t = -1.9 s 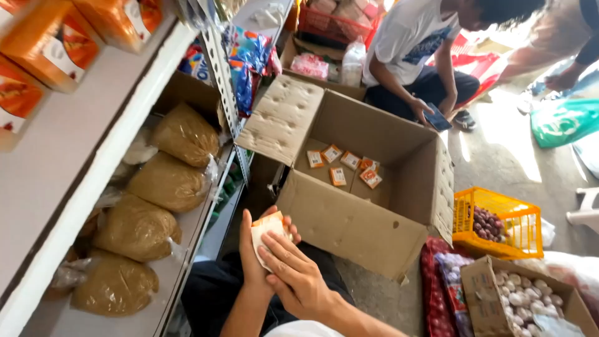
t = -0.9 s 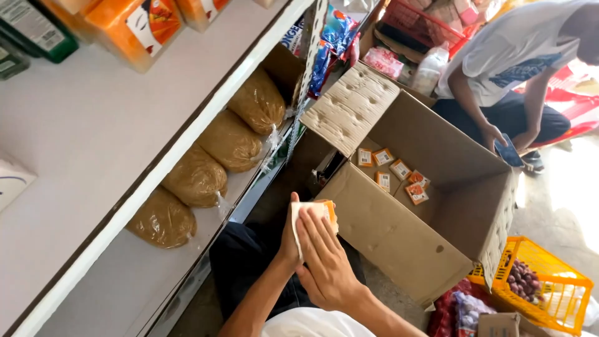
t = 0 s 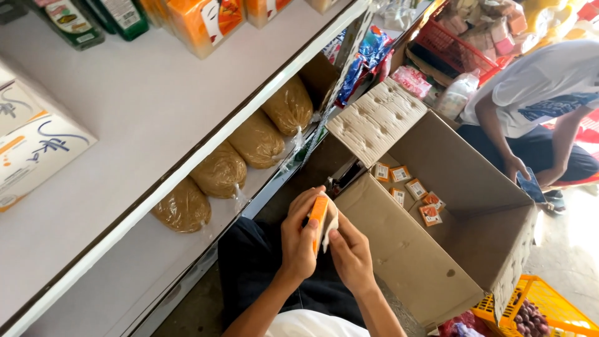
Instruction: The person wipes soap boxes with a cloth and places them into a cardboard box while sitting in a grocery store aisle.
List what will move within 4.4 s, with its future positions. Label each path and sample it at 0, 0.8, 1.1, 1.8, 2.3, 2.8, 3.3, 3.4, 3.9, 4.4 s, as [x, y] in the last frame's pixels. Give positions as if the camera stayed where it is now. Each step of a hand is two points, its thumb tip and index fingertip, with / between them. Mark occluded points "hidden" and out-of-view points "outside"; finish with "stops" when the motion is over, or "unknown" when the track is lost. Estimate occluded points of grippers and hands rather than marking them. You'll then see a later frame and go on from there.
white wiping cloth: [330, 227] [349, 267] [350, 271] [339, 261] [308, 267] [295, 226] [295, 225] [298, 218] [337, 168] [278, 189]
orange soap box: [318, 220] [322, 231] [347, 235] [436, 208] stops
orange soap box: [213, 21] [213, 21] [213, 21] [213, 21] [213, 21] [213, 21] outside outside [276, 189] [285, 209]
left hand: [316, 223]/[325, 195] [379, 235]/[371, 206] [417, 246]/[398, 215] [409, 191]/[400, 191] [298, 173]/[286, 146] [155, 27]/outside [177, 8]/outside [176, 7]/outside [249, 188]/[269, 166] [274, 192]/[299, 182]
right hand: [331, 233]/[325, 207] [358, 267]/[348, 261] [357, 260]/[348, 255] [348, 263]/[340, 258] [320, 273]/[314, 274] [311, 223]/[298, 216] [314, 219]/[304, 214] [328, 208]/[319, 204] [346, 191]/[348, 180] [281, 211]/[278, 186]

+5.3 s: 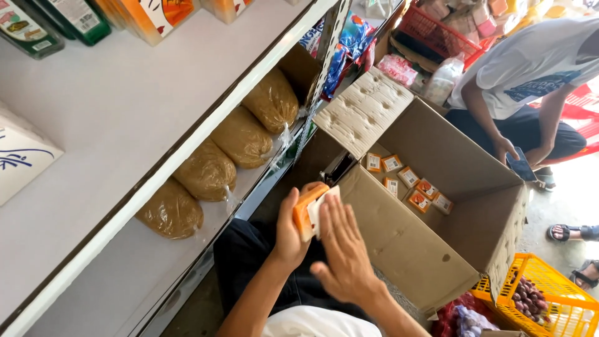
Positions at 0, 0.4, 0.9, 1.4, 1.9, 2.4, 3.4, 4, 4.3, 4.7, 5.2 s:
white wiping cloth: [324, 206] [330, 200] [308, 215] [313, 203] [300, 226] [314, 218] [327, 211] [293, 220] [291, 219] [302, 222] [308, 214]
orange soap box: [309, 212] [312, 216] [317, 207] [300, 212] [301, 221] [298, 226] [302, 204] [300, 194] [297, 201] [316, 206] [298, 219]
left hand: [292, 193]/[322, 186] [297, 192]/[327, 190] [290, 193]/[325, 193] [272, 194]/[317, 186] [284, 201]/[312, 192] [290, 212]/[298, 195] [313, 205]/[303, 194] [280, 189]/[308, 185] [277, 189]/[302, 188] [285, 187]/[325, 205] [280, 191]/[304, 186]
right hand: [317, 268]/[323, 206] [323, 252]/[328, 198] [305, 276]/[305, 214] [307, 260]/[312, 204] [298, 231]/[292, 213] [318, 211]/[319, 216] [328, 197]/[323, 186] [296, 216]/[291, 192] [288, 236]/[288, 215] [299, 238]/[299, 211] [306, 236]/[310, 196]

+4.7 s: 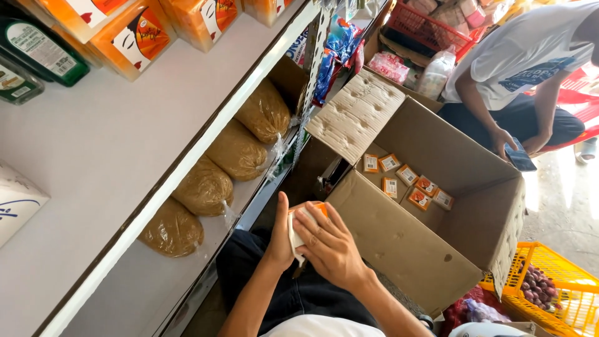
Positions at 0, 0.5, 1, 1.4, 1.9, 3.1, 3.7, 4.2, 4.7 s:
white wiping cloth: [298, 232] [304, 224] [317, 228] [345, 217] [369, 252] hidden hidden [455, 214] [398, 235]
orange soap box: [314, 213] [298, 227] [310, 233] [318, 231] [340, 209] [393, 162] stops
large open cardboard box: [419, 193] [419, 193] [419, 193] [419, 193] [419, 193] [404, 177] [402, 178] [420, 158] [414, 167]
left hand: [280, 197]/[322, 214] [274, 202]/[300, 194] [310, 223]/[316, 185] [319, 203]/[328, 197] [371, 186]/[370, 177] [353, 145]/[341, 124] [350, 142]/[342, 137] [370, 214]/[386, 179] [362, 192]/[360, 193]
right hand: [296, 249]/[294, 222] [302, 247]/[304, 206] [319, 231]/[314, 212] [343, 225]/[340, 209] [370, 244]/[377, 259] [470, 212]/[476, 221] [458, 212]/[460, 217] [431, 208]/[453, 199] [396, 242]/[406, 235]

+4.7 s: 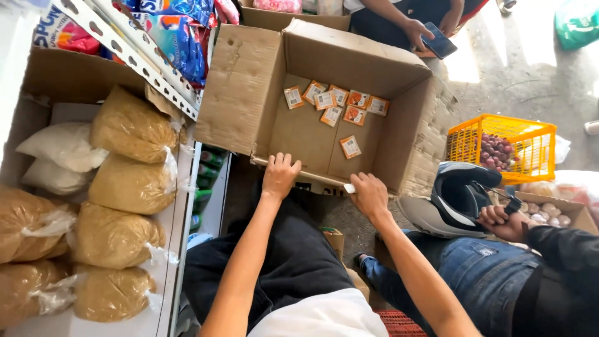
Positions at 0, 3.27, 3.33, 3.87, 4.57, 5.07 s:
white wiping cloth: [349, 188] [255, 249] [261, 239] [213, 276] [198, 277] [197, 294]
orange soap box: hidden [217, 209] [244, 217] [262, 229] [260, 225] [263, 240]
large open cardboard box: [332, 117] [252, 248] stops
left hand: [295, 163]/[292, 167] [104, 326]/[103, 315] [160, 295]/[161, 288] [190, 271]/[215, 244] [173, 276]/[206, 239] outside/[184, 248]
right hand: [350, 195]/[355, 186] [259, 237]/[257, 233] [258, 236]/[258, 230] [220, 321]/[206, 275] outside/[198, 286] [214, 316]/[194, 290]

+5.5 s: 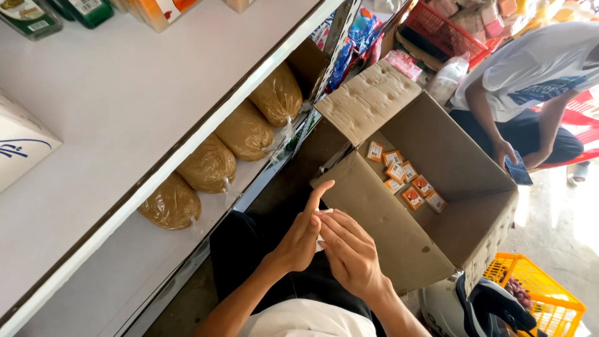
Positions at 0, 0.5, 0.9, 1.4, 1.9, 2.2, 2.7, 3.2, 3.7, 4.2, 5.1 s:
white wiping cloth: [324, 223] [357, 198] [331, 203] [318, 219] [281, 216] [278, 213] [291, 208] [295, 216] [316, 225] [306, 215] [308, 204]
orange soap box: [319, 229] [324, 208] [317, 211] [305, 208] [295, 204] [303, 199] [283, 216] [288, 221] [315, 241] [302, 210] [294, 220]
left hand: [312, 220]/[328, 180] [322, 198]/[322, 199] [313, 201]/[317, 201] [276, 193]/[296, 189] [256, 199]/[298, 191] [271, 200]/[290, 187] [253, 205]/[292, 190] [270, 203]/[306, 194] [320, 218]/[335, 215] [280, 192]/[317, 187] [267, 197]/[313, 194]
right hand: [322, 241]/[318, 222] [369, 202]/[359, 191] [338, 218]/[338, 196] [329, 233]/[317, 202] [279, 267]/[278, 209] [279, 264]/[278, 205] [296, 235]/[284, 208] [294, 245]/[293, 206] [320, 233]/[310, 211] [308, 243]/[306, 205] [301, 232]/[299, 199]

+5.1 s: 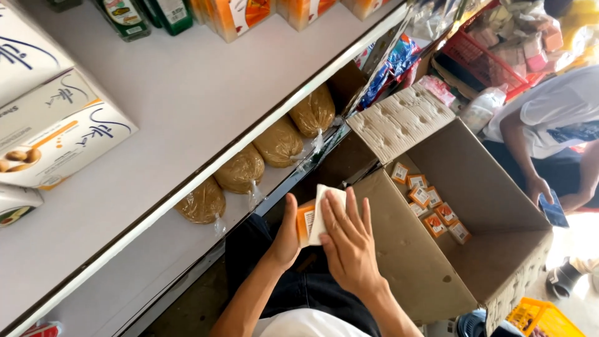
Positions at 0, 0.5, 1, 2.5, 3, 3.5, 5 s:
white wiping cloth: [327, 211] [358, 237] [318, 247] hidden hidden hidden [313, 236]
orange soap box: [309, 225] [346, 237] [445, 236] hidden hidden hidden hidden
orange soap box: [309, 10] [309, 10] [309, 10] [309, 10] outside [321, 254] [320, 215]
left hand: [287, 199]/[330, 202] [344, 217]/[355, 224] [470, 230]/[437, 206] [298, 24]/outside [304, 27]/[281, 6] [300, 242]/[324, 236] [294, 200]/[322, 196]
right hand: [317, 237]/[319, 205] [370, 238]/[359, 241] [329, 258]/[326, 261] unknown

